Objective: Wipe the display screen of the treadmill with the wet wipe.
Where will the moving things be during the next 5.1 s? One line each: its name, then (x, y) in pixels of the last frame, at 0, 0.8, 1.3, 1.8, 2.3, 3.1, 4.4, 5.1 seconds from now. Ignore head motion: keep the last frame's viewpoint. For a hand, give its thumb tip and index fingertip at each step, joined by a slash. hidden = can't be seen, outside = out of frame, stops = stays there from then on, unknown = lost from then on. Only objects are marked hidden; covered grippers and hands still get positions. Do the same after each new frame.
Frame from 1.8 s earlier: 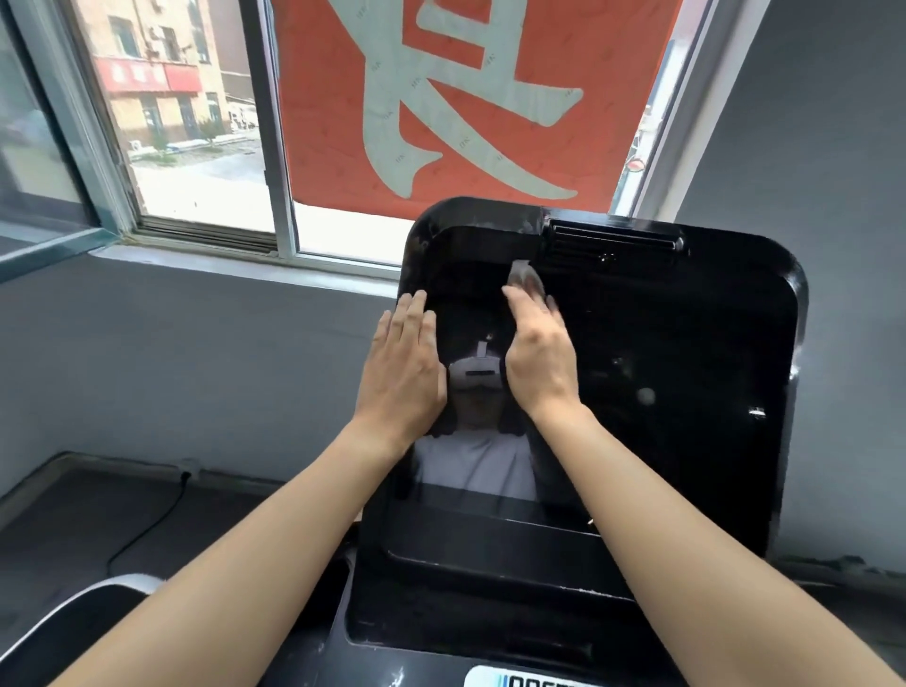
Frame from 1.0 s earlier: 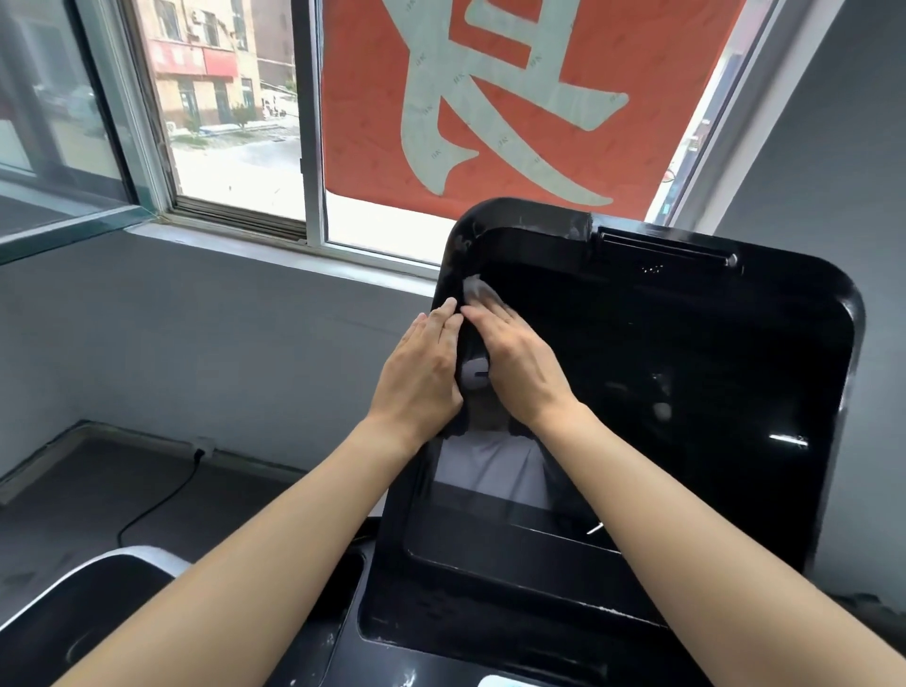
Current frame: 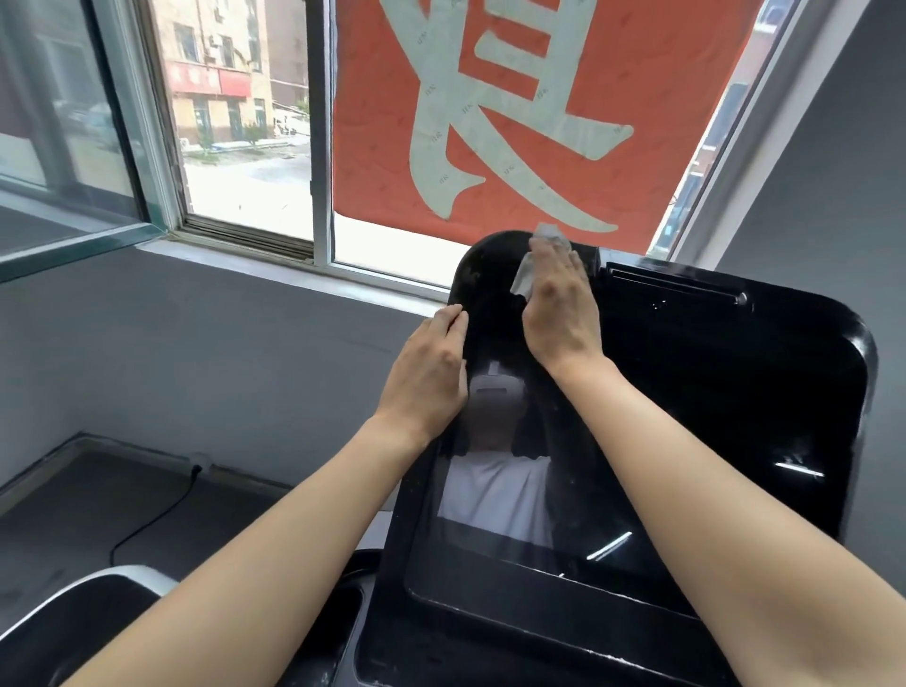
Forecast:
white wet wipe: (541, 252) (467, 258) (456, 306) (493, 323) (574, 329) (646, 348) (745, 429) (815, 447)
left hand: (451, 362)/(458, 314) (454, 374)/(435, 340) (447, 400)/(426, 364) (443, 412)/(423, 389) (451, 419)/(444, 367) (503, 435)/(507, 383) (654, 514)/(667, 468) (654, 521)/(661, 477)
right hand: (553, 284)/(545, 236) (461, 282)/(463, 260) (452, 337)/(450, 316) (485, 357)/(483, 332) (562, 357)/(561, 348) (645, 398)/(629, 357) (741, 479)/(733, 430) (801, 495)/(802, 445)

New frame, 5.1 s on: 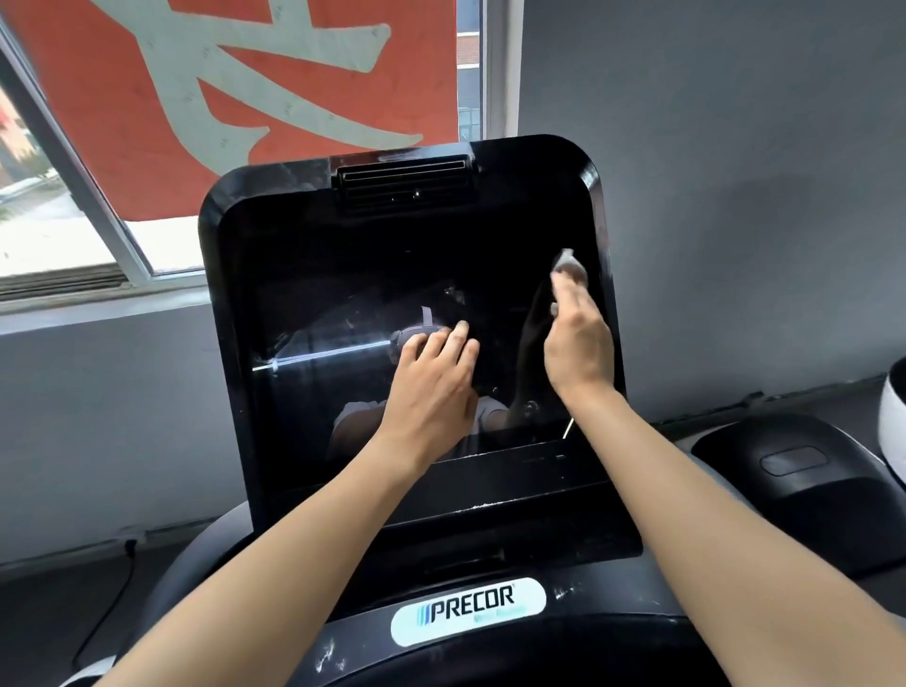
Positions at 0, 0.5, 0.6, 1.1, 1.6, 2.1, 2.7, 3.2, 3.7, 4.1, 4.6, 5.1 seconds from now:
white wet wipe: (568, 269) (570, 269) (573, 273) (407, 296) (381, 277) (353, 285) (288, 337) (261, 359) (258, 367) (292, 332) (427, 306) (395, 341)
left hand: (463, 386)/(462, 346) (459, 391)/(464, 350) (457, 391)/(463, 348) (389, 392)/(380, 346) (356, 397)/(349, 350) (352, 402)/(348, 354) (276, 447)/(272, 406) (254, 467)/(258, 418) (261, 464)/(267, 413) (258, 466)/(263, 412) (336, 454)/(334, 408) (361, 462)/(358, 415)
right hand: (571, 313)/(560, 271) (571, 314)/(561, 273) (571, 320)/(564, 274) (437, 339)/(406, 301) (415, 326)/(377, 281) (389, 336)/(348, 292) (335, 380)/(282, 347) (307, 398)/(258, 370) (299, 412)/(252, 378) (320, 374)/(289, 335) (451, 346)/(431, 306) (429, 378)/(393, 347)

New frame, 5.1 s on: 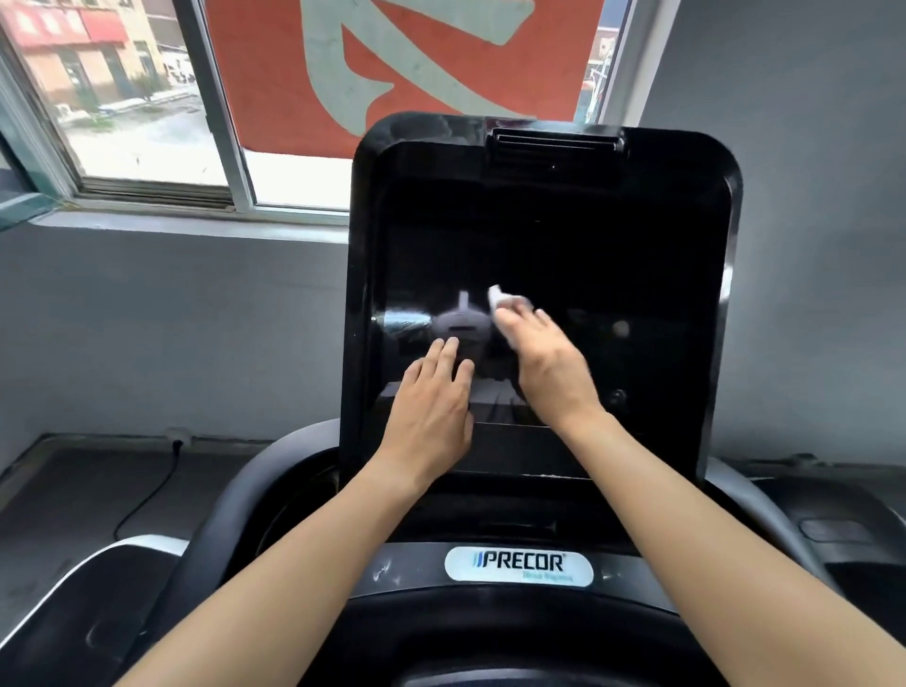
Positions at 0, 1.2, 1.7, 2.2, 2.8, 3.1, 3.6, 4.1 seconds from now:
white wet wipe: (507, 303) (662, 337) (660, 355) (623, 358) (520, 353) (536, 335) (489, 316) (422, 292)
left hand: (455, 405)/(459, 363) (563, 437)/(575, 393) (561, 448)/(577, 402) (543, 450)/(556, 402) (463, 436)/(469, 389) (435, 434)/(439, 384) (392, 440)/(391, 387) (364, 439)/(360, 376)
right hand: (530, 345)/(505, 308) (656, 381)/(657, 338) (651, 398)/(653, 358) (627, 394)/(622, 363) (531, 376)/(518, 357) (538, 361)/(539, 328) (484, 348)/(481, 316) (423, 328)/(414, 289)

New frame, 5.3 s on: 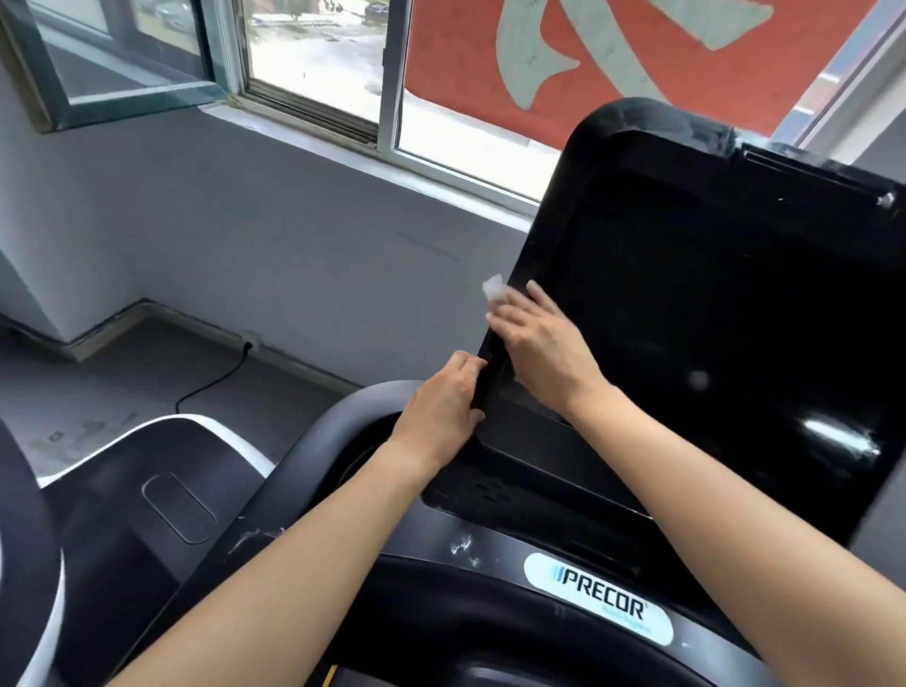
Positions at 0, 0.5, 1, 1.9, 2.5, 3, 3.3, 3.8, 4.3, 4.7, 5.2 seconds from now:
white wet wipe: (497, 292) (516, 260) (533, 227) (490, 331) (487, 339) (469, 382) (495, 351) (532, 359) (616, 395) (611, 412) (630, 436)
left hand: (479, 413)/(481, 362) (481, 413)/(479, 356) (494, 383)/(472, 354) (492, 385)/(473, 367) (492, 397)/(472, 374) (476, 438)/(463, 405) (480, 438)/(464, 404) (489, 439)/(472, 366) (494, 450)/(481, 376) (504, 469)/(512, 412) (559, 502)/(565, 441)
right hand: (521, 340)/(499, 314) (543, 304)/(521, 291) (545, 268)/(534, 241) (513, 363)/(491, 347) (507, 360)/(491, 348) (493, 411)/(472, 390) (501, 381)/(494, 364) (532, 382)/(529, 371) (612, 407)/(612, 401) (611, 432)/(602, 432) (632, 460)/(620, 453)

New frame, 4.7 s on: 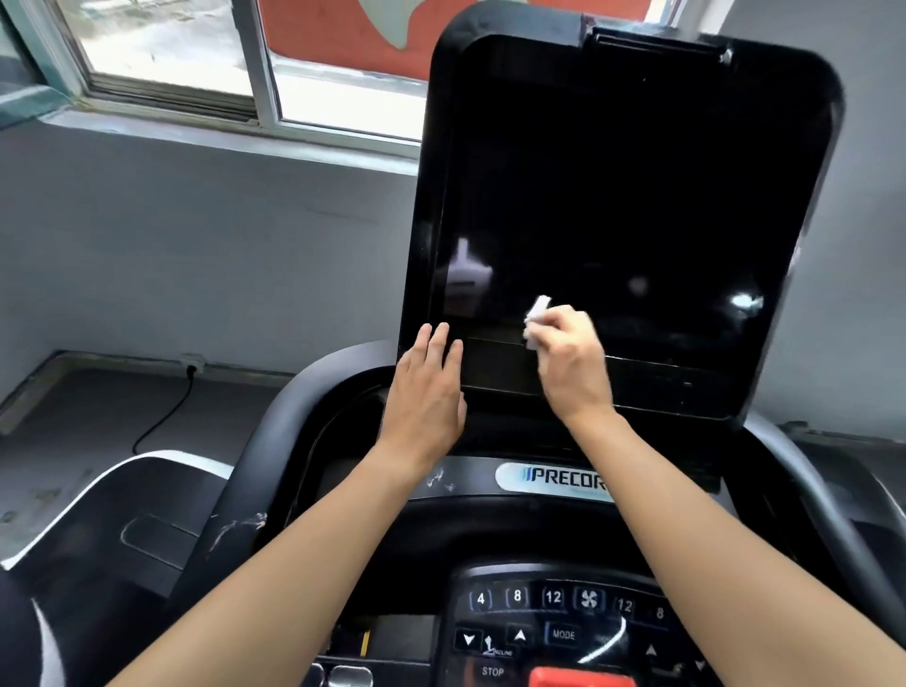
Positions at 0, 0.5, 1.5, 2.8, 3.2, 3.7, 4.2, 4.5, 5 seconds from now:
white wet wipe: (537, 317) (557, 334) (562, 342) (522, 334) (712, 336) (714, 353) (720, 369) (701, 366) (676, 362)
left hand: (454, 397)/(449, 344) (508, 410)/(502, 356) (532, 411)/(535, 367) (511, 415)/(513, 377) (581, 419)/(588, 386) (609, 429)/(617, 392) (615, 443)/(623, 411) (615, 442)/(623, 409) (618, 439)/(625, 403)
right hand: (540, 335)/(533, 338) (564, 355)/(553, 352) (569, 367)/(556, 358) (524, 360)/(518, 359) (701, 361)/(700, 349) (714, 377)/(706, 369) (720, 391)/(713, 389) (701, 386)/(698, 380) (682, 380)/(675, 373)

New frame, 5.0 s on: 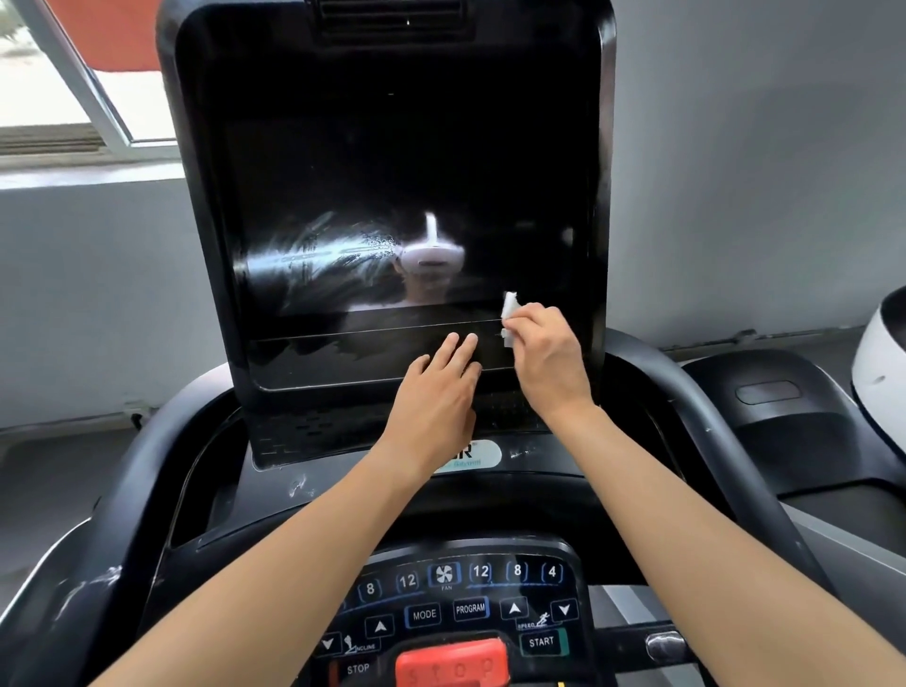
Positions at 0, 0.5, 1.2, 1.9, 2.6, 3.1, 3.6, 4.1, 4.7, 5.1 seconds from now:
white wet wipe: (510, 314) (560, 329) (525, 325) (535, 324) (517, 347) (489, 318) (452, 319) (376, 328) (294, 348) (257, 375)
left hand: (465, 406)/(471, 366) (473, 413)/(476, 384) (462, 408)/(466, 372) (462, 410)/(463, 371) (484, 420)/(490, 378) (433, 422)/(431, 370) (358, 435)/(347, 382) (303, 441)/(302, 392) (258, 446)/(259, 400) (249, 443)/(241, 393)
right hand: (518, 331)/(512, 325) (566, 342)/(560, 337) (529, 338)/(524, 326) (535, 331)/(528, 326) (521, 362)/(515, 356) (494, 346)/(490, 328) (462, 331)/(449, 333) (384, 345)/(371, 346) (300, 352)/(290, 350) (264, 382)/(260, 385)

